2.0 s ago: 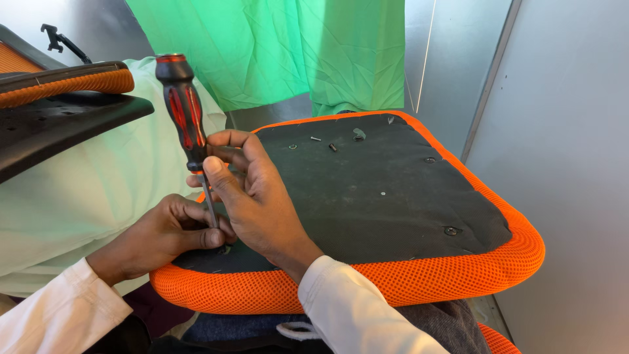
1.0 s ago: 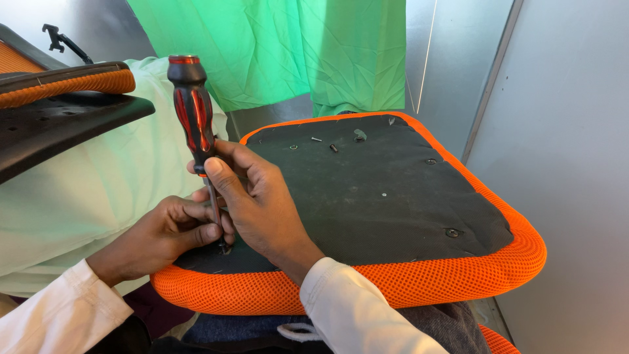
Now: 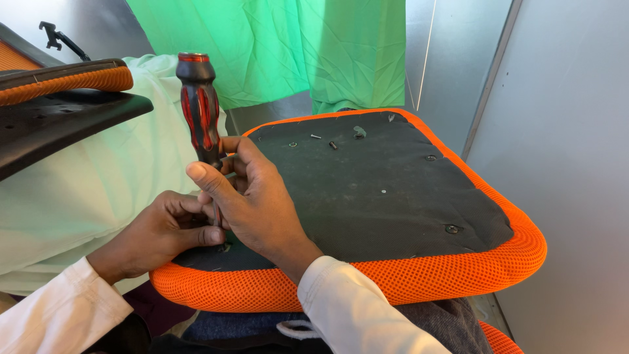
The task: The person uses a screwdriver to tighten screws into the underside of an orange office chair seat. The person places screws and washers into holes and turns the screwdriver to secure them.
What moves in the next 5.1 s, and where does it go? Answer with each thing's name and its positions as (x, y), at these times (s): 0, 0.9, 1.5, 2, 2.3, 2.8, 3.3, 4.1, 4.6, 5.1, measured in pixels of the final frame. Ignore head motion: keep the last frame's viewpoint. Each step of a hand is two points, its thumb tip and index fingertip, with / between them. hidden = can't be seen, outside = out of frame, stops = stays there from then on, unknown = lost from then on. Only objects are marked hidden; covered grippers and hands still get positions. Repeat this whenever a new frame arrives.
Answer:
red and black screwdriver: (204, 128) (188, 130) (193, 130) (194, 130) (209, 131) (200, 130) (203, 131) (207, 132) (204, 134) (201, 130)
right hand: (196, 168)/(204, 155) (205, 164)/(189, 155) (203, 165)/(195, 151) (192, 176)/(200, 156) (209, 162)/(198, 151) (207, 158)/(196, 146) (187, 175)/(199, 155) (213, 160)/(195, 150) (192, 176)/(211, 165) (205, 162)/(195, 159)

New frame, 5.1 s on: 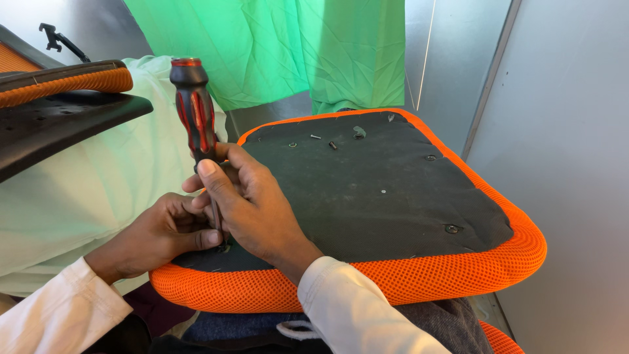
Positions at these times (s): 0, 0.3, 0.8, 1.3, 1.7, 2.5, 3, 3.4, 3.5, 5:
red and black screwdriver: (200, 131) (192, 133) (195, 132) (200, 130) (210, 133) (211, 135) (188, 135) (204, 133) (204, 133) (195, 134)
left hand: (219, 238)/(221, 235) (219, 242)/(224, 236) (217, 239)/(231, 235) (218, 237)/(230, 236) (220, 241)/(231, 237) (219, 244)/(232, 236) (221, 248)/(234, 238) (224, 241)/(232, 246) (224, 242)/(234, 246) (219, 238)/(229, 235)
right hand: (203, 163)/(194, 159) (189, 179)/(202, 163) (191, 175)/(204, 159) (206, 161)/(198, 152) (192, 174)/(208, 158) (196, 173)/(201, 160) (186, 184)/(206, 165) (209, 163)/(202, 156) (211, 163)/(203, 157) (200, 165)/(190, 158)

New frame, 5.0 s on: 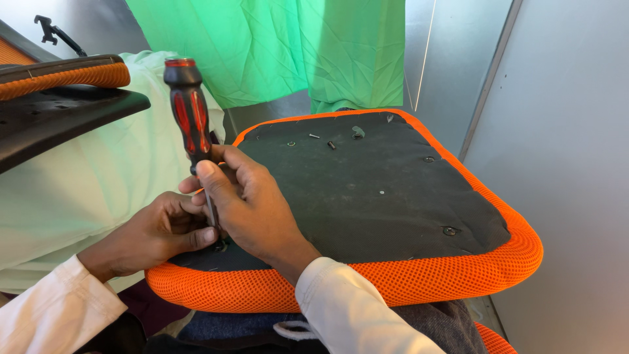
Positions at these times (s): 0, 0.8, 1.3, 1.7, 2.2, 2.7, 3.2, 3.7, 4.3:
red and black screwdriver: (195, 132) (191, 132) (185, 135) (189, 132) (191, 135) (192, 136) (204, 134) (221, 137) (194, 135)
right hand: (200, 164)/(189, 156) (199, 171)/(194, 154) (183, 184)/(200, 164) (195, 171)/(194, 160) (192, 173)/(191, 154) (180, 185)/(206, 163) (207, 157)/(194, 151) (199, 168)/(200, 154) (205, 165)/(188, 160)

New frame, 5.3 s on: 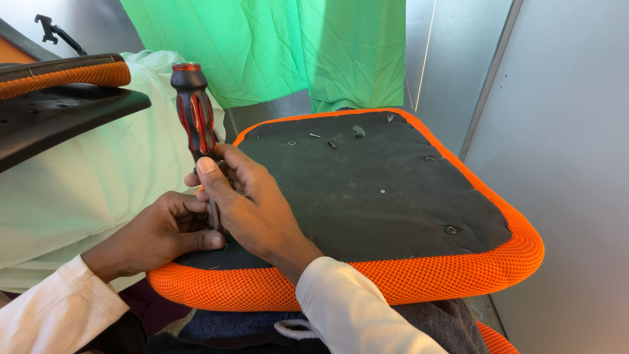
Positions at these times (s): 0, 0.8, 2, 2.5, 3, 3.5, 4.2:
red and black screwdriver: (200, 135) (188, 137) (200, 135) (191, 136) (259, 116) (313, 140) (334, 144)
left hand: (219, 241)/(227, 237) (220, 241)/(231, 235) (220, 237)/(236, 234) (218, 239)/(230, 229) (224, 235)/(240, 196) (227, 223)/(242, 196) (232, 234)/(252, 221)
right hand: (202, 159)/(190, 157) (190, 178)/(193, 160) (206, 163)/(197, 151) (200, 171)/(198, 157) (241, 140)/(258, 128) (287, 136)/(294, 131) (318, 128)/(337, 121)

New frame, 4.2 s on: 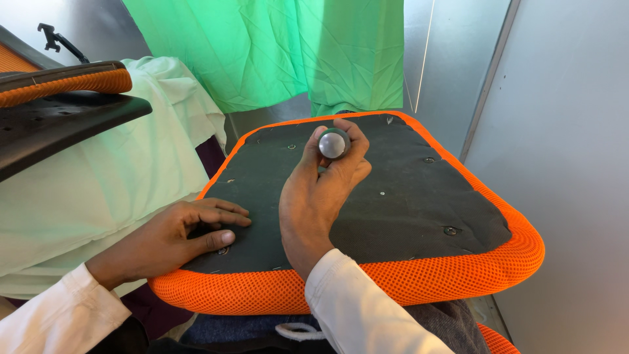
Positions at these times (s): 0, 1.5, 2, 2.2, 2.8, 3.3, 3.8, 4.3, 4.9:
red and black screwdriver: (332, 147) (353, 159) (351, 159) (350, 158) (348, 159) (342, 157) (338, 155) (333, 156) (339, 157)
black screw: (331, 147) (331, 147) (325, 148) (321, 149) (314, 150) (314, 150) (306, 153) (303, 157) (303, 157)
right hand: (317, 131)/(335, 124) (344, 136)/(350, 152) (340, 137)/(336, 151) (338, 139)/(333, 149) (338, 140)/(333, 149) (352, 145)/(338, 155) (349, 147)/(346, 150) (346, 147)/(335, 155) (358, 145)/(362, 154)

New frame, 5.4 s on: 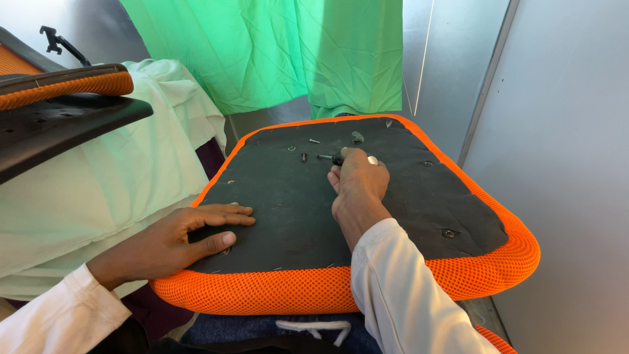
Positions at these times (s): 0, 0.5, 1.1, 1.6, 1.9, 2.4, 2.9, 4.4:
red and black screwdriver: (342, 159) (328, 168) (319, 175) (309, 180) (306, 182) (305, 183) (303, 183) (324, 201)
black screw: (304, 157) (304, 157) (288, 159) (263, 168) (259, 171) hidden hidden (235, 176)
right hand: (346, 153)/(360, 159) (323, 185)/(339, 172) (321, 197)/(329, 181) (323, 203)/(317, 173) (320, 199)/(312, 174) (317, 198)/(309, 174) (315, 199)/(310, 174) (338, 227)/(329, 192)

